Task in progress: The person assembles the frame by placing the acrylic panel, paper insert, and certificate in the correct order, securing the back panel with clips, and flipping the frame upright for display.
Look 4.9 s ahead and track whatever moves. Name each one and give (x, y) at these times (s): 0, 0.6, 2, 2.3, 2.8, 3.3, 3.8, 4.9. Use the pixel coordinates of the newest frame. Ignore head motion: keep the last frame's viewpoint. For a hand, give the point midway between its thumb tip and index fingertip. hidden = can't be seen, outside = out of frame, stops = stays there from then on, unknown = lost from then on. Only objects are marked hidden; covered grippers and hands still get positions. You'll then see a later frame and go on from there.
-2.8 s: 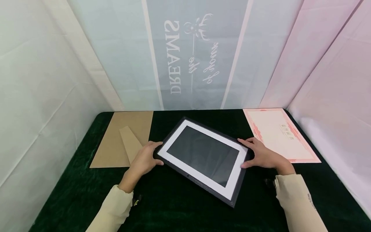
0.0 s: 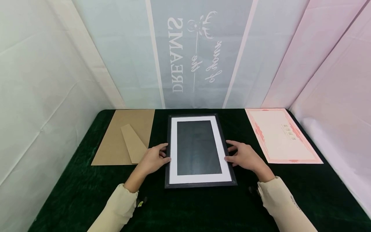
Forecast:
pink-bordered certificate with white back: (281, 133) (281, 133) (281, 133) (281, 135) (279, 136) (279, 136) (280, 129) (263, 124)
right hand: (229, 150) (229, 150) (310, 148) (312, 152) (320, 154) (316, 146) (324, 131) (288, 121)

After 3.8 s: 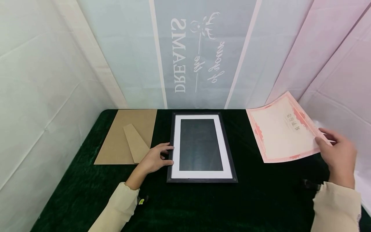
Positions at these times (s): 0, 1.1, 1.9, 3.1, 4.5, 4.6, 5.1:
pink-bordered certificate with white back: (282, 130) (265, 126) (232, 125) (225, 130) (216, 144) (214, 144) (213, 149)
left hand: (176, 156) (175, 156) (176, 156) (176, 151) (190, 153) (188, 152) (187, 155)
right hand: (327, 133) (290, 123) (244, 137) (226, 149) (204, 165) (202, 167) (195, 178)

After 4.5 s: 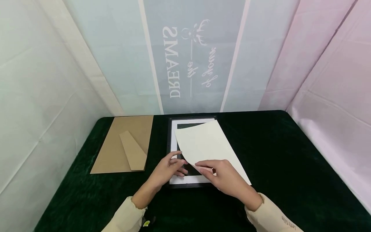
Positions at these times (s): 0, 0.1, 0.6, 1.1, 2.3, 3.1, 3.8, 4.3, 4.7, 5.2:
pink-bordered certificate with white back: (210, 148) (208, 148) (208, 153) (205, 153) (202, 153) (201, 155) (202, 154) (200, 152) (201, 147) (198, 149)
left hand: (186, 157) (184, 156) (183, 159) (181, 158) (178, 155) stops
right hand: (199, 170) (198, 171) (191, 183) (191, 185) (199, 173) (230, 152) (228, 151) (228, 148) (229, 145) (225, 148)

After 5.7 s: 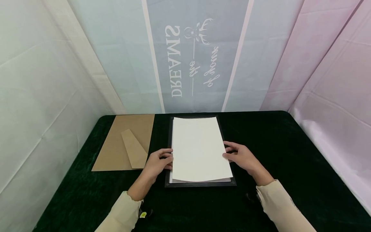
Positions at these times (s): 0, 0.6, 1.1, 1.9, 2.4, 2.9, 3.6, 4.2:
left hand: (175, 155) (173, 155) (172, 155) (172, 159) (172, 159) (173, 159) (112, 145) (111, 153)

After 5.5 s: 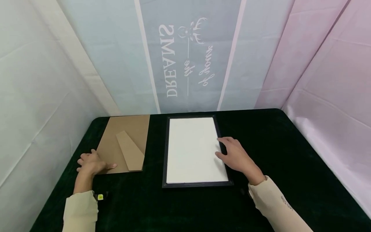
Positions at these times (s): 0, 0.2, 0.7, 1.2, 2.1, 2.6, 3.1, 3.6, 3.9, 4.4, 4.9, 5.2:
brown backing board with stand: (122, 142) (122, 142) (122, 142) (124, 143) (125, 140) (131, 132) (142, 133) (148, 134) (160, 135) (181, 136) (192, 143) (194, 144)
left hand: (103, 157) (103, 159) (104, 158) (104, 158) (97, 149) (104, 140) (114, 139) (119, 139) (132, 140) (155, 145) (168, 149) (169, 151)
right hand: (220, 147) (201, 146) (155, 161) (151, 166) (155, 161) (161, 147) (166, 145) (172, 144) (184, 142) (207, 142) (219, 144) (219, 146)

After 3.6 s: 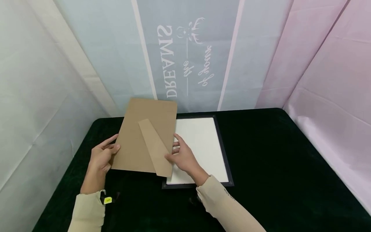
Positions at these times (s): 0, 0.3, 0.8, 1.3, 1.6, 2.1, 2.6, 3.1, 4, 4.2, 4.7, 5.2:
brown backing board with stand: (147, 135) (159, 136) (180, 137) (192, 143) (193, 145) (195, 148) stops
left hand: (119, 140) (132, 141) (155, 145) (167, 150) (169, 151) (172, 156) (170, 156) (170, 157) (172, 159) (174, 162) (178, 167) (179, 169)
right hand: (171, 144) (183, 142) (206, 142) (218, 145) (219, 146) (222, 147) (220, 148) (220, 148) (219, 148) (218, 151) (215, 155) (214, 157)

